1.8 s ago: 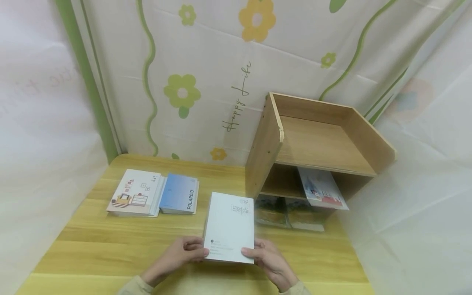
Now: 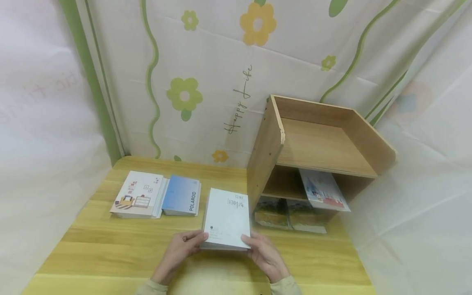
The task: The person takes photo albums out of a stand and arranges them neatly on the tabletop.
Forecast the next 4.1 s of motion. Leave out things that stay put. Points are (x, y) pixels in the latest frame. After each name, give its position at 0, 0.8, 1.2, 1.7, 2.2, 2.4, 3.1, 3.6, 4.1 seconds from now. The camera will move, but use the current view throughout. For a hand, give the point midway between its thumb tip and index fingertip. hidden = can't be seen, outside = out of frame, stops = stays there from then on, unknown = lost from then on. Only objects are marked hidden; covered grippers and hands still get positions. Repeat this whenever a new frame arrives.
white photo album with gray lettering: (227, 218) (226, 217) (224, 217) (221, 209) (221, 204) (220, 202) (223, 199) stops
left hand: (205, 236) (205, 233) (203, 231) (203, 225) (203, 219) (203, 218) (206, 214) (205, 213) (212, 216)
right hand: (240, 236) (240, 234) (238, 234) (235, 229) (233, 224) (233, 223) (235, 218) stops

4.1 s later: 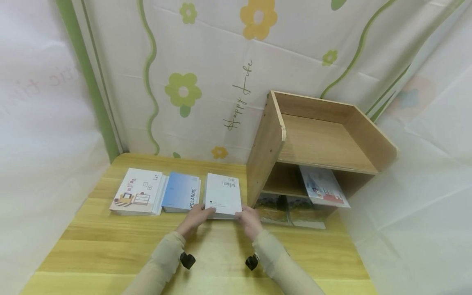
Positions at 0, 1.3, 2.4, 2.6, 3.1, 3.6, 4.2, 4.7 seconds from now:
left hand: (212, 213) (207, 206) (221, 212) (224, 213) (234, 215) (248, 213) (266, 204) (283, 203)
right hand: (235, 212) (238, 222) (261, 228) (267, 229) (284, 227) (309, 219) (332, 210) (340, 208)

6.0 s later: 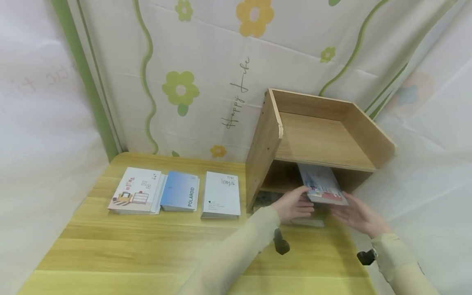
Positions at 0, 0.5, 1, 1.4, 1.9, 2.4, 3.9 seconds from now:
left hand: (311, 194) (315, 192) (317, 193) (314, 193) (313, 195) (313, 197) (311, 207)
right hand: (345, 195) (346, 194) (342, 195) (341, 197) (339, 198) (339, 201) (338, 209)

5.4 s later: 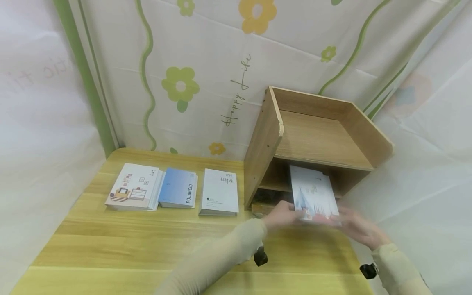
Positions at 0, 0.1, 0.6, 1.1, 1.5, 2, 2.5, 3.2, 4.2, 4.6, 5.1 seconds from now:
photo album with blue tent illustration: (313, 195) (313, 195) (313, 200) (311, 207) (306, 211) (295, 217) (283, 220) (259, 217) (235, 217) (229, 218) (222, 218)
left hand: (305, 219) (304, 220) (300, 223) (294, 231) (289, 238) (277, 246) (264, 251) (240, 243) (213, 238) (207, 237) (200, 238)
right hand: (329, 216) (330, 217) (328, 222) (325, 233) (321, 240) (309, 243) (297, 247) (273, 241) (247, 240) (241, 240) (234, 240)

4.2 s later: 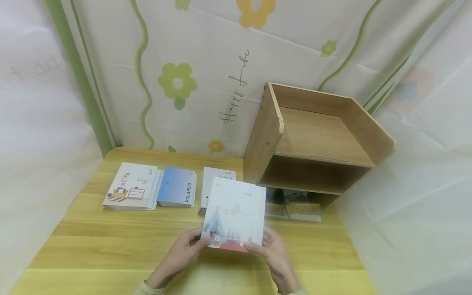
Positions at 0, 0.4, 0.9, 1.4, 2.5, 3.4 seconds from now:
photo album with blue tent illustration: (235, 216) (229, 217) (222, 217) (207, 218) (177, 225) (162, 232)
left hand: (213, 237) (207, 236) (200, 238) (185, 240) (153, 246) (134, 253)
right hand: (248, 239) (242, 239) (234, 239) (218, 241) (193, 250) (176, 258)

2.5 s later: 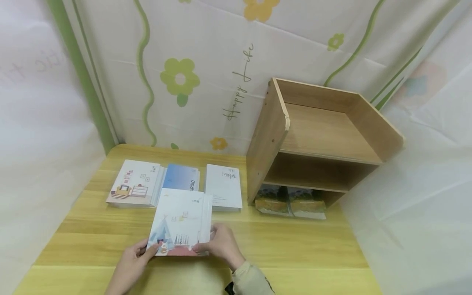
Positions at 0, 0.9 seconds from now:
photo album with blue tent illustration: (181, 223) (166, 230)
left hand: (157, 243) (138, 250)
right hand: (197, 248) (180, 256)

